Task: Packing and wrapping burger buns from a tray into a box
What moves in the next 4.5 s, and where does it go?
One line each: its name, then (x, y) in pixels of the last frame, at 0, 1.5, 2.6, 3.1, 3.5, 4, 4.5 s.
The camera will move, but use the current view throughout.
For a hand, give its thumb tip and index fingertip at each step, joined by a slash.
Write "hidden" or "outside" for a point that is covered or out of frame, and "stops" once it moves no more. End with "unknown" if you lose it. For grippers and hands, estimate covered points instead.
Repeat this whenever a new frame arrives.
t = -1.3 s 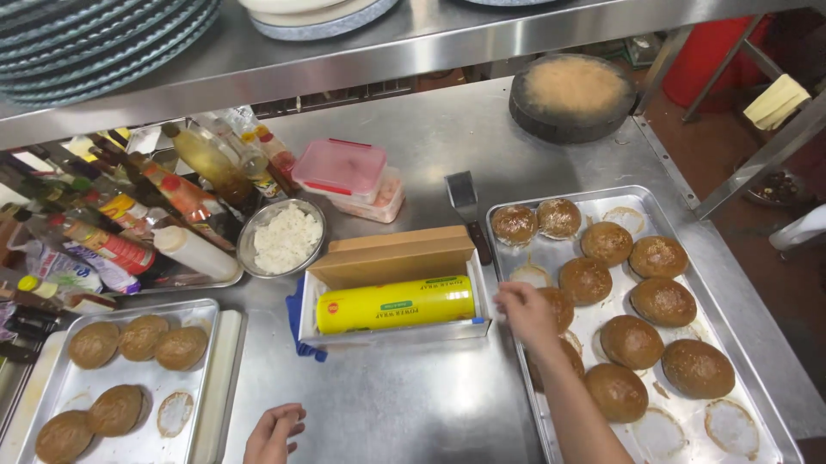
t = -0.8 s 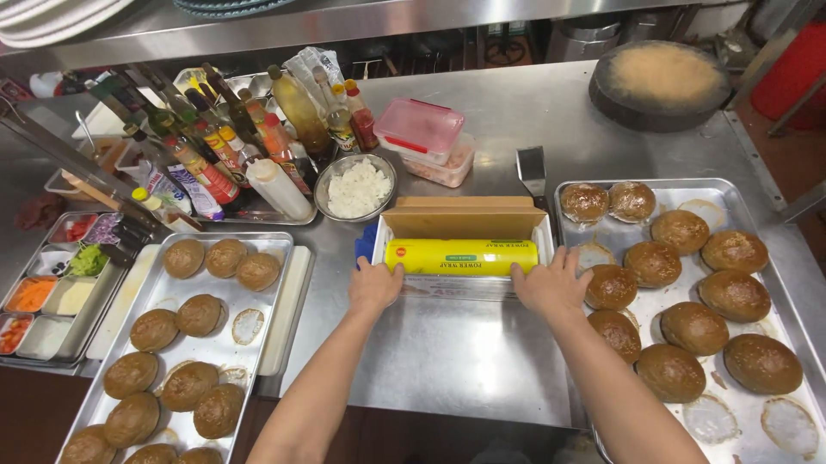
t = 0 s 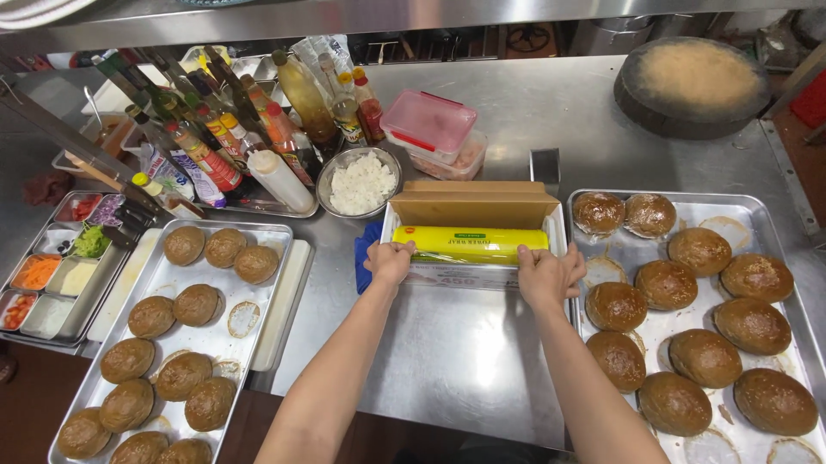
yellow cling film roll: (470, 245) (467, 267) stops
clear cling film sheet: (467, 259) (448, 373) (433, 394) (414, 456) (436, 441) (459, 384) (474, 378)
left hand: (412, 244)/(411, 251) (405, 425)/(402, 432) (378, 443)/(386, 451) (354, 443)/(368, 455) outside (403, 432)/(394, 442) (363, 419)/(356, 433)
right hand: (522, 247)/(526, 259) (498, 432)/(511, 428) (486, 441)/(479, 462) (530, 449)/outside outside (503, 454)/outside (668, 432)/(691, 449)

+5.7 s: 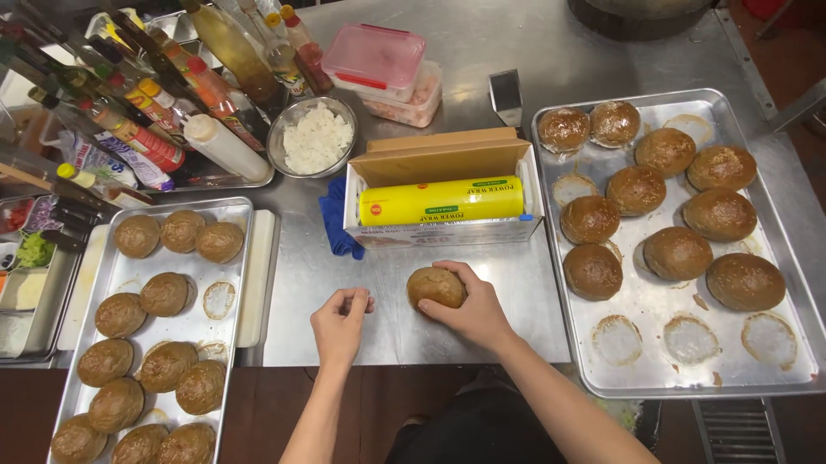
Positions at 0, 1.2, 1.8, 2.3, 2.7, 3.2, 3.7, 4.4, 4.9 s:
glazed brown burger bun: (435, 290) (442, 271) (439, 278) (447, 281) (452, 278) (452, 285) (436, 289) (459, 338) (489, 425)
clear cling film sheet: (452, 303) (474, 293) (460, 300) (457, 304) (451, 304) (451, 299) (433, 307) (451, 342) (482, 412)
left hand: (363, 292)/(369, 295) (425, 220)/(420, 223) (397, 237)/(399, 239) (449, 309)/(438, 319) (459, 272)/(449, 256) (462, 284)/(451, 256) (430, 280)/(436, 260) (459, 378)/(473, 348) (364, 399)/(367, 376)
right hand: (422, 306)/(437, 263) (443, 306)/(415, 281) (443, 312)/(411, 293) (450, 314)/(440, 302) (464, 311)/(445, 285) (444, 248)/(433, 246) (425, 324)/(427, 284) (468, 301)/(451, 318) (495, 413)/(486, 394)

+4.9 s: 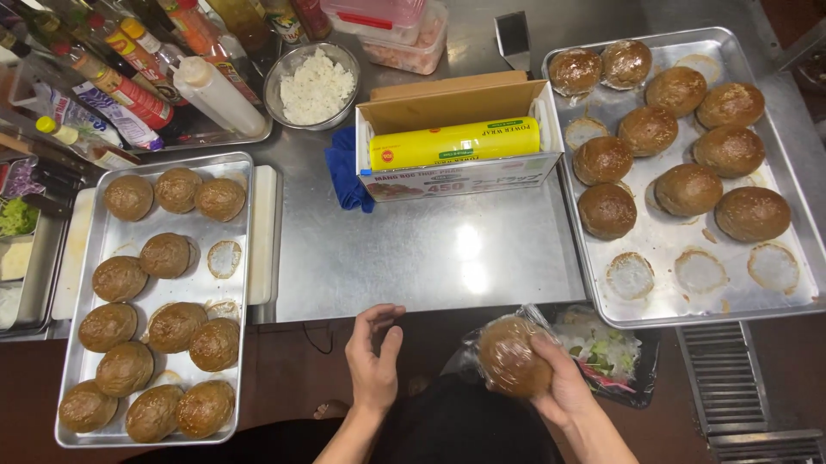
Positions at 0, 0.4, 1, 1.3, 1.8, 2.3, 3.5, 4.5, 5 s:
glazed brown burger bun: (515, 357) (420, 311) (377, 304) (400, 297) (399, 294) (430, 289) (580, 142) (729, 15) (674, 39)
clear cling film sheet: (508, 345) (429, 301) (381, 299) (404, 291) (398, 289) (430, 286) (580, 139) (729, 15) (674, 39)
left hand: (401, 330)/(400, 309) (378, 281)/(419, 272) (357, 281)/(359, 269) (394, 281)/(386, 257) (427, 294)/(389, 254) (416, 268)/(411, 251) (593, 152)/(544, 131) (742, 42)/outside (670, 85)/(691, 71)
right hand: (524, 342)/(512, 328) (416, 308)/(430, 275) (402, 263)/(406, 267) (430, 244)/(429, 256) (462, 239)/(461, 231) (461, 254)/(439, 245) (619, 105)/(590, 116) unknown

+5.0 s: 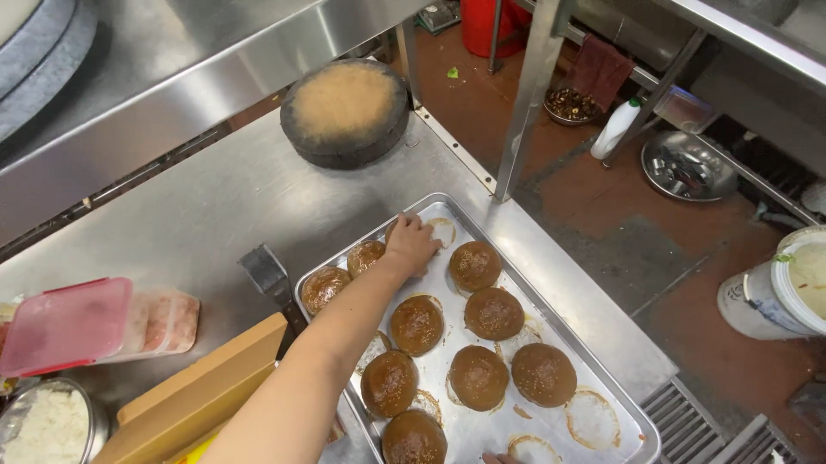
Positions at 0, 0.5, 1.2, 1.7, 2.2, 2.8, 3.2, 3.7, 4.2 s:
glazed brown burger bun: (404, 235) (410, 252) stops
yellow cling film roll: (196, 454) (196, 454) (196, 454) (190, 455) outside outside stops
clear cling film sheet: (404, 235) (410, 252) stops
left hand: (425, 271)/(438, 247) (302, 417)/(294, 398) outside outside outside outside outside outside outside

